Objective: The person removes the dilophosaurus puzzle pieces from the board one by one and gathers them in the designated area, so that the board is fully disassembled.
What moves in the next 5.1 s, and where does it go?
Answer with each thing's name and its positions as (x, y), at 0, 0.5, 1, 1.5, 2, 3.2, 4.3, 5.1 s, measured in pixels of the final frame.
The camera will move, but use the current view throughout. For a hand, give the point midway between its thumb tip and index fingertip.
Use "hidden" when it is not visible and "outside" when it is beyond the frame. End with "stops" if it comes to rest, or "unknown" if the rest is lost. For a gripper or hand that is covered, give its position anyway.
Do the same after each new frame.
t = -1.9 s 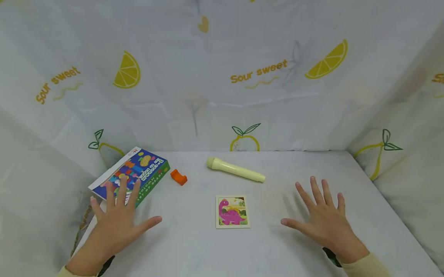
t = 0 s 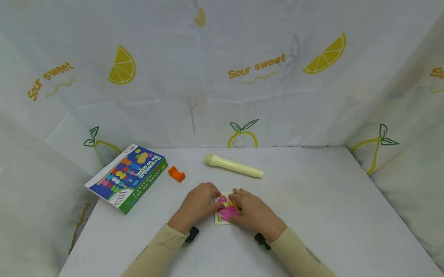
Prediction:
puzzle piece with pink dinosaur head: (222, 199) (223, 199) (222, 199) (223, 199) (222, 196) (174, 200) hidden (175, 201)
left hand: (226, 202) (227, 201) (227, 201) (227, 200) (227, 197) (178, 197) (190, 197) (237, 201)
right hand: (234, 209) (234, 209) (234, 209) (234, 209) (234, 209) (234, 209) (243, 205) (243, 206)

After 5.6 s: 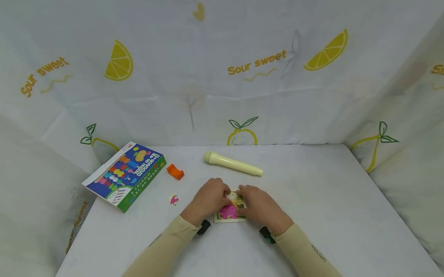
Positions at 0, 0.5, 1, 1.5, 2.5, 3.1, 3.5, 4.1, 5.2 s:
pale cream puzzle piece: (232, 196) (231, 196) (230, 194) (232, 194) (232, 194) (217, 190) (190, 191) stops
left hand: (235, 199) (236, 198) (235, 197) (235, 193) (235, 193) (221, 187) (193, 189) (193, 190) (243, 196)

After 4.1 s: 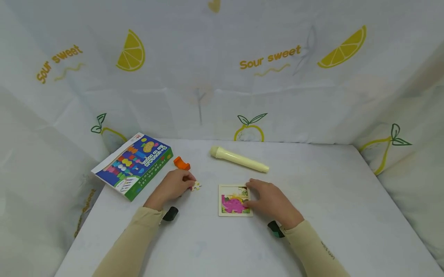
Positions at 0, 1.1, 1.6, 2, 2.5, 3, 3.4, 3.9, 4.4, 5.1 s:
puzzle piece with green leaves and dark corner: (243, 190) (244, 191) (244, 191) (244, 191) (243, 191) (244, 191) (230, 182) (209, 183) (208, 184) hidden
left hand: (199, 184) (249, 192) (248, 193) (249, 194) (249, 191) (250, 188) (236, 179) (214, 179) (213, 181) (226, 191)
right hand: (250, 196) (251, 196) (251, 196) (251, 196) (251, 196) (251, 195) (251, 195) (251, 196) (247, 197) (243, 205)

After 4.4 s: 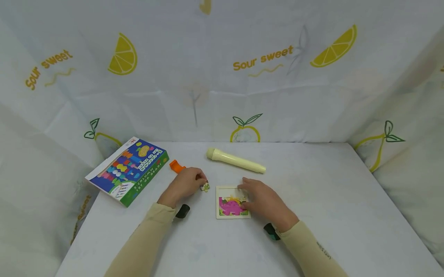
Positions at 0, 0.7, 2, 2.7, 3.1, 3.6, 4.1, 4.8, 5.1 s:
puzzle piece with pink dinosaur chest: (223, 202) (223, 202) (225, 202) (225, 200) (218, 194) (179, 204) (179, 207) stops
left hand: (211, 183) (224, 193) (228, 203) (227, 201) (220, 194) (182, 202) (182, 206) (235, 201) (238, 202)
right hand: (245, 199) (241, 207) (242, 206) (241, 205) (240, 205) (241, 205) (244, 203) (247, 207) (247, 206)

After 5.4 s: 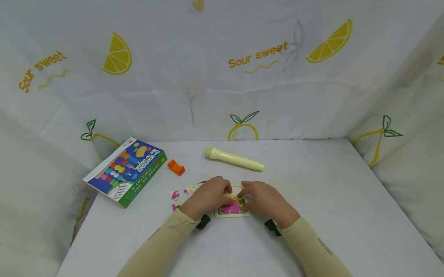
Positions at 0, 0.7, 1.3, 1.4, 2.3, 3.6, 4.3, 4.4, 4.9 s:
pink and yellow puzzle piece: (233, 200) (233, 199) (231, 199) (231, 198) (190, 202) (189, 206) (188, 202) stops
left hand: (237, 200) (237, 196) (237, 193) (237, 192) (196, 195) (201, 195) (244, 202) stops
right hand: (246, 205) (246, 204) (246, 205) (246, 205) (246, 206) (249, 197) stops

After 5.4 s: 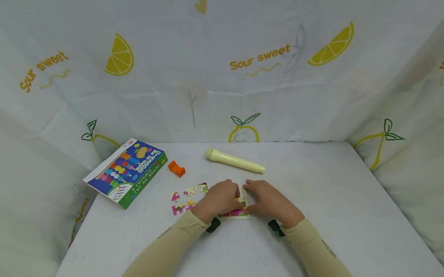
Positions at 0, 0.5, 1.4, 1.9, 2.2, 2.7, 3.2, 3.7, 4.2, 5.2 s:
green and yellow puzzle piece: (241, 202) (242, 202) (242, 203) (242, 203) (240, 201) (204, 198) (203, 200) (203, 201) hidden hidden
left hand: (245, 206) (245, 204) (245, 203) (245, 199) (243, 196) (209, 196) (208, 199) (211, 195) (228, 209) (229, 213)

